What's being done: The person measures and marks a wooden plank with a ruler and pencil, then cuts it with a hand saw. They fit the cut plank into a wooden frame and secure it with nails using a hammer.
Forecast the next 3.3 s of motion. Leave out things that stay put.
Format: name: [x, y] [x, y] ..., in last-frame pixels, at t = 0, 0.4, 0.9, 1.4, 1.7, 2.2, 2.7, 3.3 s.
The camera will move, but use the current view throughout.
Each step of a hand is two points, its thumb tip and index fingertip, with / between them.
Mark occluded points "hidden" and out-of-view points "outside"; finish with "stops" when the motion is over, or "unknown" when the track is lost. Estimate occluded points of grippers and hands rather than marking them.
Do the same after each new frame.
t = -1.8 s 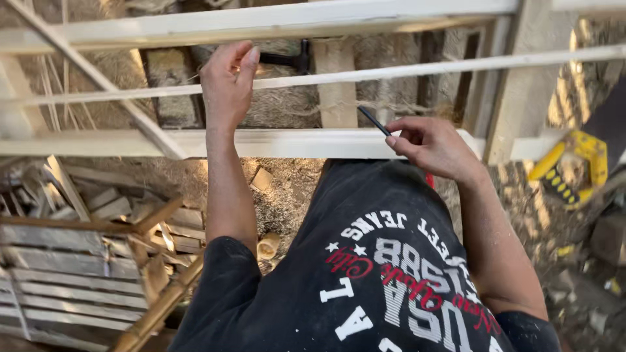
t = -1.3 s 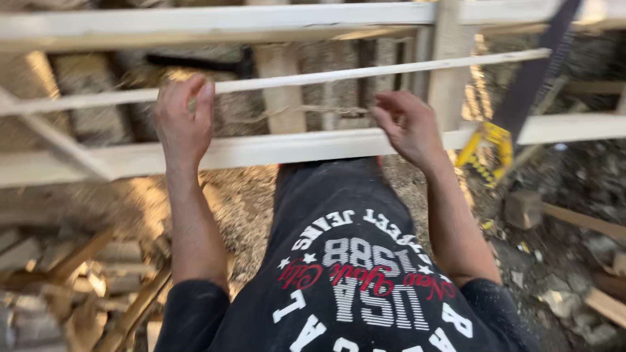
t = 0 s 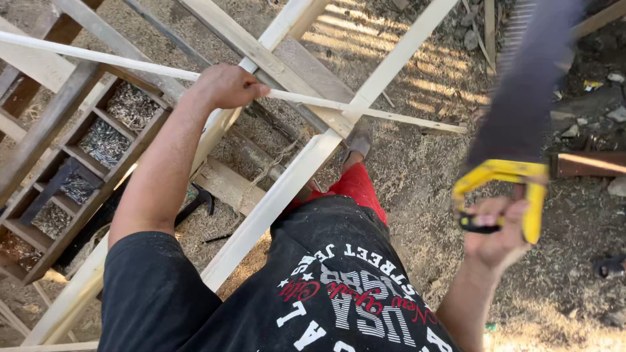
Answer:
long thin wooden strip: [181, 74] [170, 76] [165, 63] [195, 69] [213, 84] [307, 83] [286, 80] [263, 76]
hand saw with yellow handle: [514, 117] [353, 114] [323, 111] [321, 101] [299, 118] [300, 135] [276, 120] [269, 102]
left hand: [266, 93]/[258, 93] [252, 90]/[238, 92] [251, 94]/[220, 87] [298, 98]/[289, 96] [296, 99]/[287, 97] [292, 82]/[282, 80] unknown
right hand: [522, 208]/[514, 181] [397, 187]/[390, 168] [358, 186]/[360, 166] [358, 179]/[361, 159] [348, 178]/[350, 156] [360, 189]/[362, 167] [333, 164]/[338, 140] [317, 145]/[321, 128]

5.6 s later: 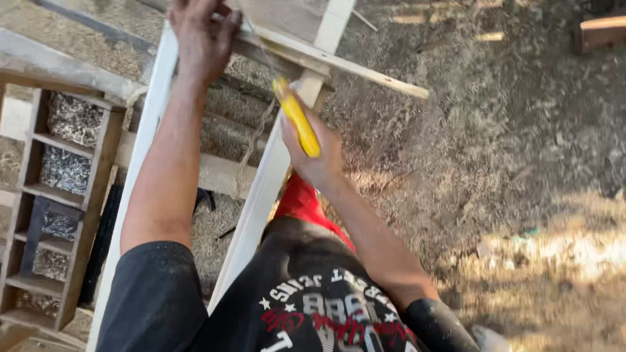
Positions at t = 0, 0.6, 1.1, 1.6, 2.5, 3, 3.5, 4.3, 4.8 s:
long thin wooden strip: [254, 30] [238, 2] outside outside [65, 193] outside outside outside outside
hand saw with yellow handle: [268, 61] [287, 90] [251, 45] outside [391, 138] [368, 52] [251, 35] hidden hidden
left hand: [230, 7]/[223, 1] outside outside outside [143, 162]/[124, 159] [292, 264]/[256, 266] unknown
right hand: [290, 122]/[297, 95] [299, 147]/[307, 119] [280, 116]/[283, 91] [254, 67]/[262, 44] [389, 207]/[395, 187] [379, 129]/[396, 100] [273, 117]/[260, 64] [168, 249]/[175, 248] [192, 280]/[200, 280]

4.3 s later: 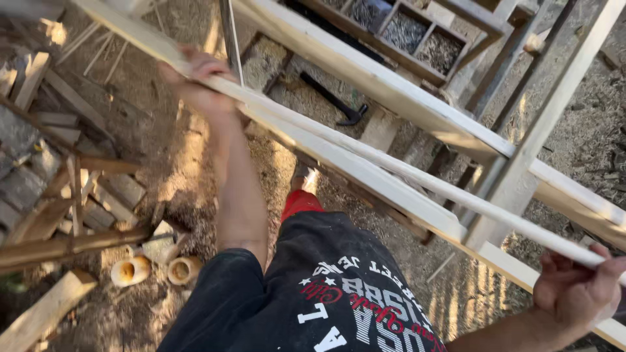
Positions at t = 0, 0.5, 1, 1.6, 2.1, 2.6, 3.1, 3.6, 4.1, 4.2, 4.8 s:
long thin wooden strip: [328, 135] [367, 88] [322, 17] [345, 26] [361, 20] [361, 25] [386, 55] stops
claw hammer with black handle: [333, 99] [333, 99] [333, 99] [333, 99] [333, 99] [333, 99] [333, 99] [373, 134] [488, 181] [483, 183] [433, 286]
left hand: [162, 64]/[179, 56] [307, 39]/[314, 47] outside outside outside outside [373, 84]/[369, 85] [395, 119]/[388, 113] [502, 112]/[493, 121] [477, 83]/[472, 93] [430, 29]/[430, 29]
right hand: [619, 274]/[593, 256] [459, 148]/[444, 145] [398, 71]/[387, 74] [425, 100]/[409, 100] [488, 129]/[476, 121] [495, 118]/[474, 117] [494, 119]/[472, 117] [416, 156]/[406, 156] [481, 115]/[475, 117] [492, 132]/[486, 139] [454, 240]/[446, 244]

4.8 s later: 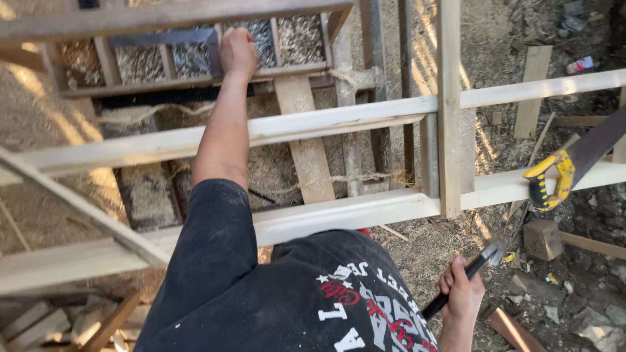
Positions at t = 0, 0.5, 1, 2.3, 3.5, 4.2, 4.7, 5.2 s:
long thin wooden strip: [256, 143] [256, 143] [256, 143] [256, 143] [256, 143] [384, 153] [348, 162] [290, 150]
claw hammer with black handle: [468, 274] [464, 273] [485, 257] [536, 212] [511, 173] [517, 201] [502, 207] [475, 162]
left hand: [251, 38]/[251, 37] [257, 45]/[257, 44] [329, 94]/[326, 91] [426, 151]/[424, 150] [440, 146]/[436, 143] [425, 140]/[414, 136] [409, 138]/[399, 137] [259, 165]/[263, 163]
right hand: [458, 254]/[455, 264] [457, 256]/[451, 268] [473, 240]/[472, 249] [510, 233]/[535, 220] [482, 203]/[508, 190] [489, 220]/[517, 208] [470, 222]/[495, 207] [449, 168]/[458, 176]

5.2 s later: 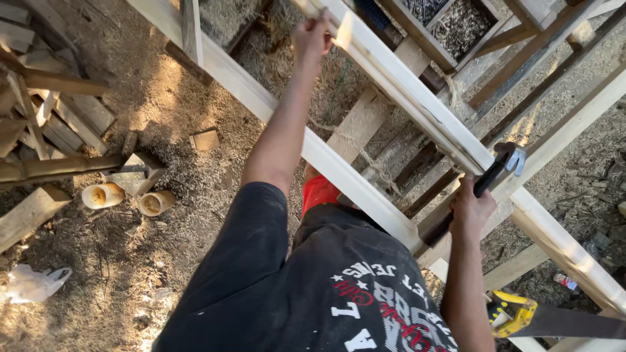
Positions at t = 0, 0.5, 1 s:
long thin wooden strip: [347, 49] [422, 59] [490, 114]
claw hammer with black handle: [477, 191] [481, 194] [490, 196]
left hand: [328, 14]/[328, 21] [342, 5]/[337, 8] [459, 133]/[448, 136]
right hand: [463, 174]/[459, 188] [490, 175]/[481, 187] [498, 183]/[481, 193]

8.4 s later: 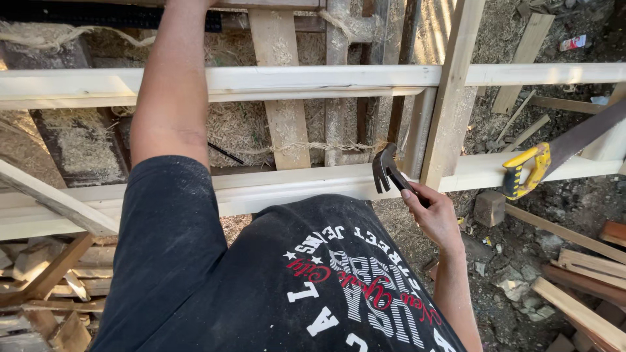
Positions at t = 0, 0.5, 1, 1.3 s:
claw hammer with black handle: [406, 188] [399, 173] stops

